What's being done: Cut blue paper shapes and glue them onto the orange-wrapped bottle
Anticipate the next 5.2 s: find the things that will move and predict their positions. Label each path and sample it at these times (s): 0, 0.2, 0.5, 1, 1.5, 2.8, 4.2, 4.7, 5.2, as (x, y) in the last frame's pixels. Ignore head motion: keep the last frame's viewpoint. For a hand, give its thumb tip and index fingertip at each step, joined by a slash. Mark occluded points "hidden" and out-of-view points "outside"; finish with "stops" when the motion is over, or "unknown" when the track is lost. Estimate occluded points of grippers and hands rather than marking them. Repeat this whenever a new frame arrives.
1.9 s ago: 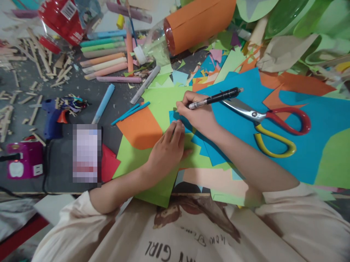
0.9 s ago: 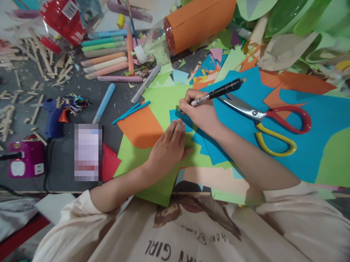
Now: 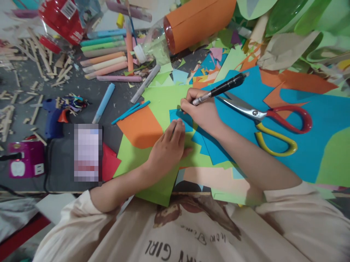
black pen: (215, 91) (213, 91) (213, 91) (214, 89) (227, 113) (221, 115) (226, 104) (228, 104) (224, 106)
right hand: (179, 102)/(192, 107) (179, 103)/(193, 107) (180, 104)/(193, 107) (181, 105)/(194, 107) (191, 108)/(194, 112) (188, 113)/(189, 117) (188, 101)/(201, 112) stops

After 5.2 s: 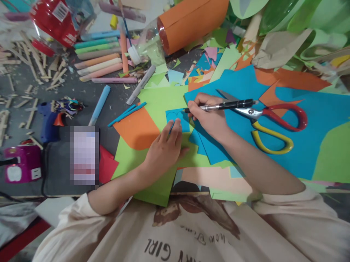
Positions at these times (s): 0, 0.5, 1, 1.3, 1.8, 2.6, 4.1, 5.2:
black pen: (220, 106) (221, 105) (225, 102) (228, 103) (226, 101) (229, 99) (199, 123) (217, 126)
small blue paper piece: (184, 120) (184, 120) (184, 120) (184, 120) (184, 120) (184, 120) (185, 124) (181, 133)
left hand: (185, 145)/(181, 125) (185, 145)/(181, 124) (184, 145)/(181, 125) (185, 146)/(181, 125) (185, 146)/(181, 124) (186, 145)/(181, 124) (180, 128)/(177, 139) (186, 131)/(171, 140)
right hand: (183, 100)/(199, 113) (187, 102)/(201, 113) (192, 101)/(204, 113) (192, 100)/(203, 113) (193, 100)/(203, 112) (195, 101)/(205, 112) (184, 120)/(176, 109) (184, 121)/(184, 107)

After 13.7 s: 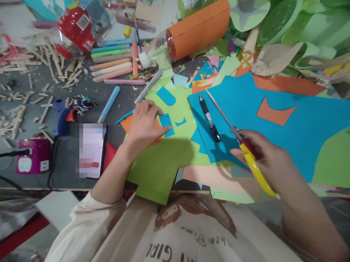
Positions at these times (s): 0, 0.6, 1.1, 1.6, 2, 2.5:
red and yellow scissors: (242, 144) (248, 118) (254, 118) stops
small blue paper piece: (166, 124) (178, 128) (193, 131) (194, 129) (193, 132) (195, 133)
left hand: (166, 127)/(160, 117) (181, 127)/(172, 117) (201, 135)/(186, 124) (199, 135)/(198, 138) (200, 135)/(198, 140) (199, 136)/(190, 130)
right hand: (228, 149)/(231, 141) (246, 122)/(243, 116) (196, 120)/(200, 127) (202, 119)/(203, 127) (198, 122)/(202, 129) (199, 121)/(206, 129)

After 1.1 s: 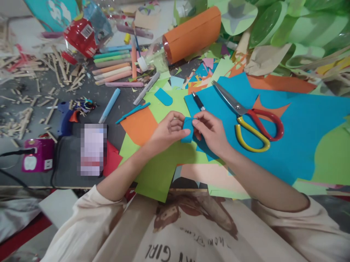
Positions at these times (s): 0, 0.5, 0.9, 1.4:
left hand: (195, 133)/(182, 123) (193, 133)/(194, 136) (194, 132)/(193, 138) (193, 133)/(187, 129)

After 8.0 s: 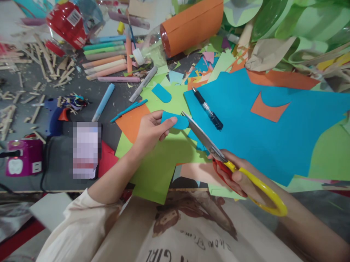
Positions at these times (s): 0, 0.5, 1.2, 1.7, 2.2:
red and yellow scissors: hidden (229, 164) (255, 109) (259, 107) (259, 107)
small blue paper piece: (175, 121) (173, 118) (164, 102) (186, 121) (189, 116)
left hand: (178, 121)/(168, 128) (178, 116)/(166, 126) (160, 100)/(157, 117) (183, 121)/(178, 116) (183, 126)/(182, 115)

